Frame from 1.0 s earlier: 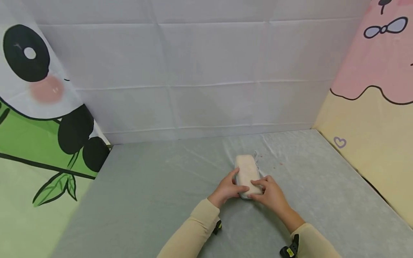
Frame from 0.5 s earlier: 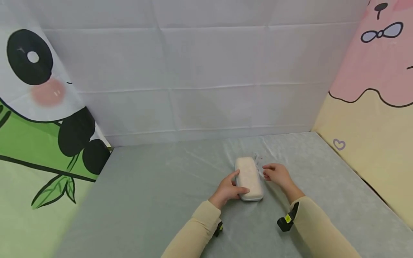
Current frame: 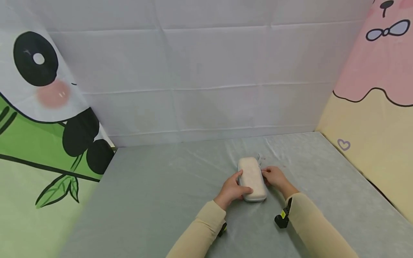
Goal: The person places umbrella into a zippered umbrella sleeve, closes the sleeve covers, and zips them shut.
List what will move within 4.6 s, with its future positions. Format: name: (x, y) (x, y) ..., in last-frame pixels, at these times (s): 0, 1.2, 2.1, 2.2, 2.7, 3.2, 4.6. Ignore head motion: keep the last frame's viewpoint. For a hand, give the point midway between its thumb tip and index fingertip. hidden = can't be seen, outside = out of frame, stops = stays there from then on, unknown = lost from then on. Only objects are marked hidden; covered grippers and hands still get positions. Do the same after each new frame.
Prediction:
right hand: (255, 173) (258, 172) (257, 176) (257, 177) (257, 178) (257, 180) (258, 183)

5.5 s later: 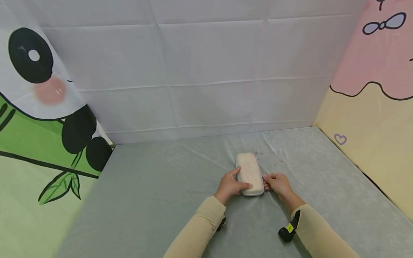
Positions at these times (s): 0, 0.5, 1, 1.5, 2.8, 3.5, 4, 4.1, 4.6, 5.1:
right hand: (257, 178) (257, 179) (257, 181) (257, 182) (258, 184) (258, 186) stops

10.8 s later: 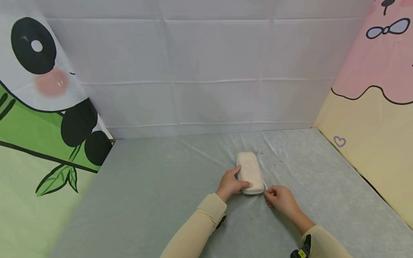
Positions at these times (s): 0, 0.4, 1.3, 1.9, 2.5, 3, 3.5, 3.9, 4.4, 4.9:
right hand: (259, 195) (259, 196) (254, 199) (253, 199) (252, 200) (250, 200) (249, 201) (249, 200) stops

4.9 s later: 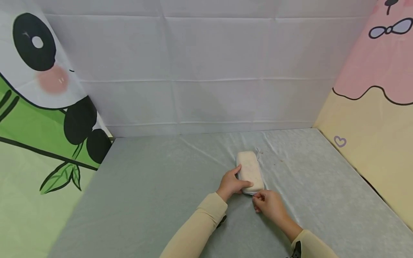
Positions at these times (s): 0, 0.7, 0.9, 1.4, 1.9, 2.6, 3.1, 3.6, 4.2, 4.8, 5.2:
left hand: (240, 173) (240, 173) (240, 173) (241, 173) (241, 173) (241, 173) (241, 173) (241, 171) (242, 155) stops
right hand: (247, 199) (245, 199) (244, 200) (243, 199) (242, 199) (240, 199) (238, 198) (239, 197) (240, 196) (241, 196) (243, 198)

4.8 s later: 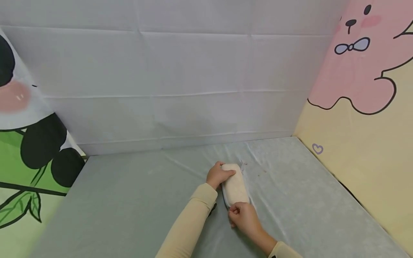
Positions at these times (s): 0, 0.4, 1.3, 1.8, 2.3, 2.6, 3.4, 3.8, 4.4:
cream zippered umbrella case: (235, 186) (234, 187) (231, 194) (229, 198) (227, 201) stops
left hand: (224, 167) (221, 167) (213, 177) (207, 184) (204, 192) (202, 197) (205, 206) (203, 209) (208, 197)
right hand: (225, 213) (226, 215) (235, 224) (238, 225) (242, 225) (245, 224) (250, 215) stops

